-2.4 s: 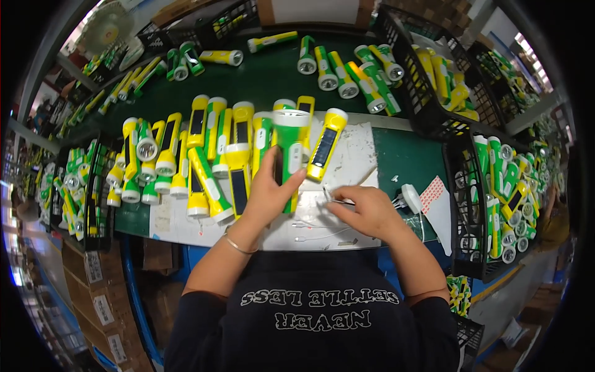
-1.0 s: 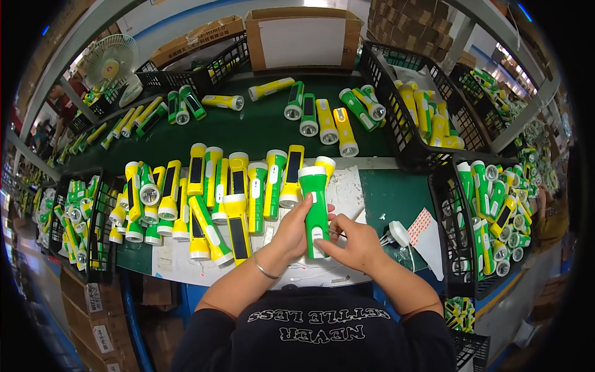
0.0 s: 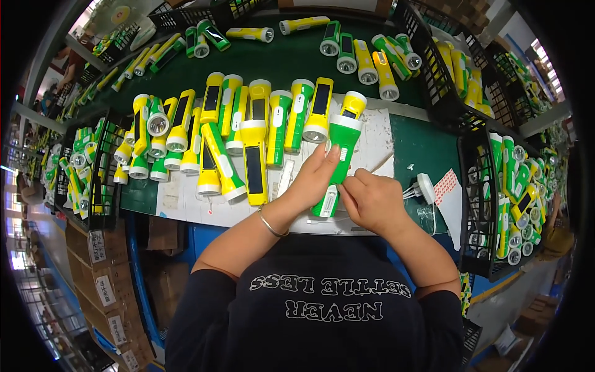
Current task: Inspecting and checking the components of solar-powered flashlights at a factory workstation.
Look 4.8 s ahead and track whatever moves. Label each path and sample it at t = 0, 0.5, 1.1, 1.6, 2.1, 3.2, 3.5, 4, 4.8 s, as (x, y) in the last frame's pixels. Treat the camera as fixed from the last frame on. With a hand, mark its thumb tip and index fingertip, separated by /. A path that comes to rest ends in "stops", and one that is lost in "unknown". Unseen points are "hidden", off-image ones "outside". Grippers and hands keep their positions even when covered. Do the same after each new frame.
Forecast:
green and yellow solar flashlight: (337, 167) (330, 162) (340, 171) (316, 179) (321, 172) (528, 168) (508, 161) stops
yellow and green solar flashlight: (385, 74) (385, 74) (385, 74) (385, 74) (385, 74) (385, 74) (385, 74) (406, 96) (318, 165)
white charging cable: (407, 193) (407, 193) (407, 193) (354, 199) (364, 187) (359, 200) stops
left hand: (334, 147)/(344, 151) (324, 142)/(335, 143) (315, 190)/(319, 162) (329, 203)/(322, 165) (335, 187)/(322, 155) (325, 160)/(320, 131) (325, 162)/(321, 136) (313, 136)/(322, 128) (317, 140)/(336, 153)
right hand: (345, 189)/(352, 190) (327, 193)/(348, 196) (369, 183)/(366, 145) (331, 189)/(334, 172) (348, 172)/(347, 172) (513, 182)/(520, 191) (445, 109)/(456, 100) (436, 102)/(429, 90) (359, 177)/(362, 166)

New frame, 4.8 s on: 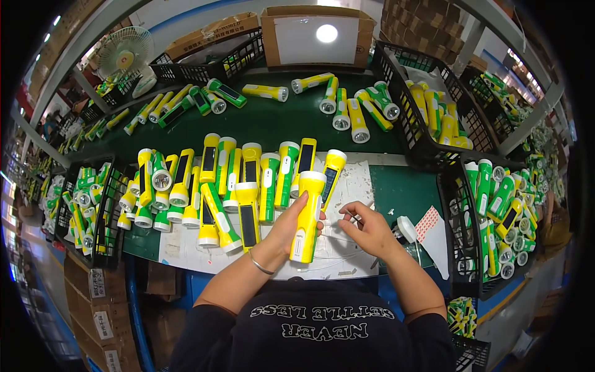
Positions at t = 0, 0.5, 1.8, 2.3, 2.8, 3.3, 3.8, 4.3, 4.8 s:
yellow and green solar flashlight: (306, 218) (306, 219) (83, 306) hidden hidden hidden hidden hidden hidden
yellow and green solar flashlight: (357, 121) (357, 121) hidden (369, 116) (343, 172) (308, 213) (306, 225) (319, 239) (318, 238)
thin metal pin tool: (353, 219) (329, 232) hidden hidden hidden (367, 211) (355, 199) hidden hidden
left hand: (303, 195)/(321, 206) (300, 196)/(317, 205) (83, 290)/(87, 290) (109, 234)/(104, 224) (291, 177)/(333, 202) (300, 190)/(321, 199) (301, 198)/(322, 211) (321, 213)/(334, 225) (328, 242)/(327, 223)
right hand: (341, 226)/(344, 215) (330, 239)/(336, 240) (317, 196)/(322, 200) (360, 134)/(377, 121) (370, 194)/(364, 169) (355, 216)/(357, 201) (350, 203)/(348, 197) (343, 182)/(333, 184) (315, 199)/(323, 210)

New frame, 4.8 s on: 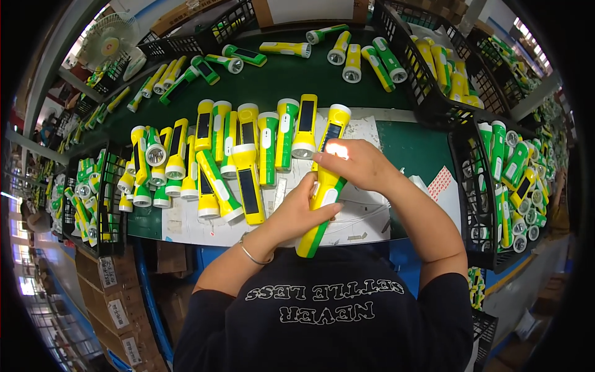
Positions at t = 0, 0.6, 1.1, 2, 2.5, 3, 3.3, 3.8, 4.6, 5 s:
yellow and green solar flashlight: (323, 201) (310, 211) (301, 185) (315, 178) (306, 174) (328, 182) (326, 185) (318, 203) (328, 183) (327, 180)
left hand: (334, 205)/(332, 184) (323, 203)/(344, 195) (275, 147)/(283, 133) (263, 147)/(288, 116) (264, 143)/(284, 118) (333, 196)/(318, 130) (323, 189)/(319, 133) (287, 158)/(318, 129) (298, 147)/(312, 124) (324, 158)/(334, 161)
right hand: (318, 157)/(327, 169) (329, 161)/(326, 164) (318, 213)/(319, 166) (350, 206)/(323, 198) (323, 218)/(326, 190) (327, 202)/(339, 178) (327, 203)/(340, 180) (323, 247)/(317, 227) (341, 216)/(322, 207) (323, 206)/(316, 207)

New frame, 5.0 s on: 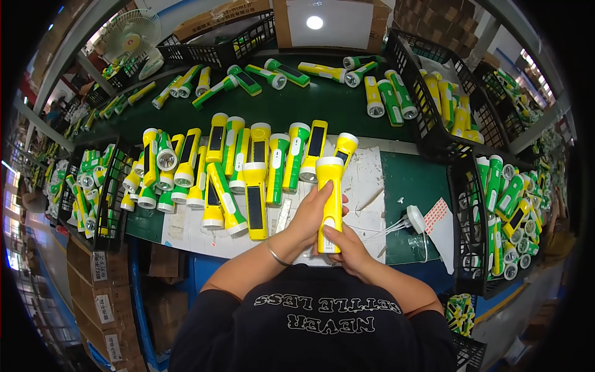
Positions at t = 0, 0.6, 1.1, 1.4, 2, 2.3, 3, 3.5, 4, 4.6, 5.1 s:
yellow and green solar flashlight: (330, 205) (325, 196) (313, 191) (323, 202) (324, 209) (325, 205) (358, 132) (513, 107) (148, 182) (85, 286) hidden
thin metal pin tool: hidden (355, 210) hidden hidden hidden hidden (471, 175) hidden hidden hidden hidden
left hand: (329, 183)/(338, 187) (328, 175)/(333, 178) (301, 167)/(318, 171) (333, 187)/(328, 182) (283, 231)/(286, 207) (309, 234)/(308, 212) (281, 156)/(299, 96) unknown
right hand: (325, 228)/(318, 229) (360, 210)/(362, 208) (334, 265)/(344, 257) (331, 218)/(355, 222) (366, 224)/(362, 181) (349, 218)/(345, 180) (419, 193)/(430, 80) unknown

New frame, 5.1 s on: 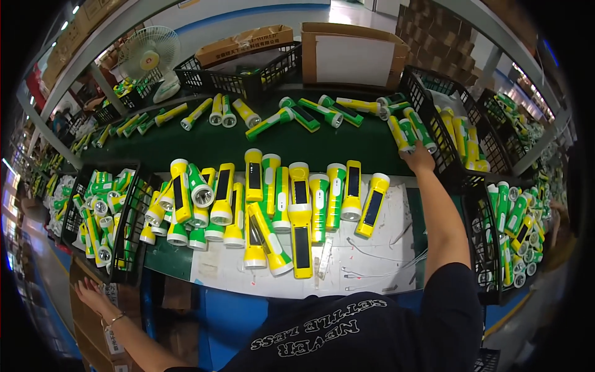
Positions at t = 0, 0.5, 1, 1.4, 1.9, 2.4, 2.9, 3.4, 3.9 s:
yellow and green solar flashlight: (400, 136) (380, 176) (361, 231) (342, 232) (350, 229) (352, 232) (347, 250) (352, 249) (327, 237)
left hand: (79, 285)/(76, 282) (333, 229)/(330, 194) (373, 216)/(385, 219) (353, 211)/(364, 219) (364, 215)/(368, 217) (354, 214)/(367, 215) (374, 246)/(373, 237) (336, 278)/(338, 252) (346, 258)/(334, 232)
right hand: (399, 154)/(413, 144) (406, 166)/(410, 149) (389, 194)/(384, 186) (392, 229)/(389, 225) (378, 250)/(383, 248) (361, 268)/(379, 269) (392, 219)/(390, 211) (395, 259)/(386, 226) (354, 266)/(353, 256)

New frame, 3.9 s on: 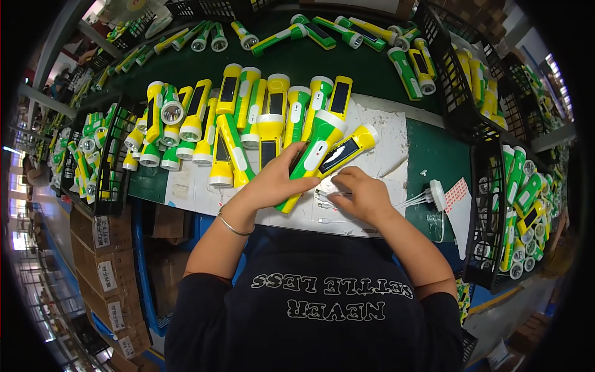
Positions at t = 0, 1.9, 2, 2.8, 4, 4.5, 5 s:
yellow and green solar flashlight: (311, 161) (348, 192) (346, 191) (341, 164) (459, 50) (453, 43) (453, 43)
green and yellow solar flashlight: (404, 73) (404, 73) (404, 73) (404, 73) (404, 73) (404, 73) (348, 133)
white charging cable: (358, 204) (410, 203) stops
left hand: (318, 183)/(311, 151) (362, 196)/(362, 181) (359, 192)/(360, 179) (346, 142)/(355, 151) (307, 108)/(313, 97) (335, 120)/(345, 110) (343, 108)/(364, 116)
right hand: (334, 197)/(335, 185) (368, 137)/(365, 154) (373, 134)/(366, 154) (345, 206)/(346, 213) (449, 54)/(476, 65) (412, 83)/(424, 84) (376, 157)/(365, 152)

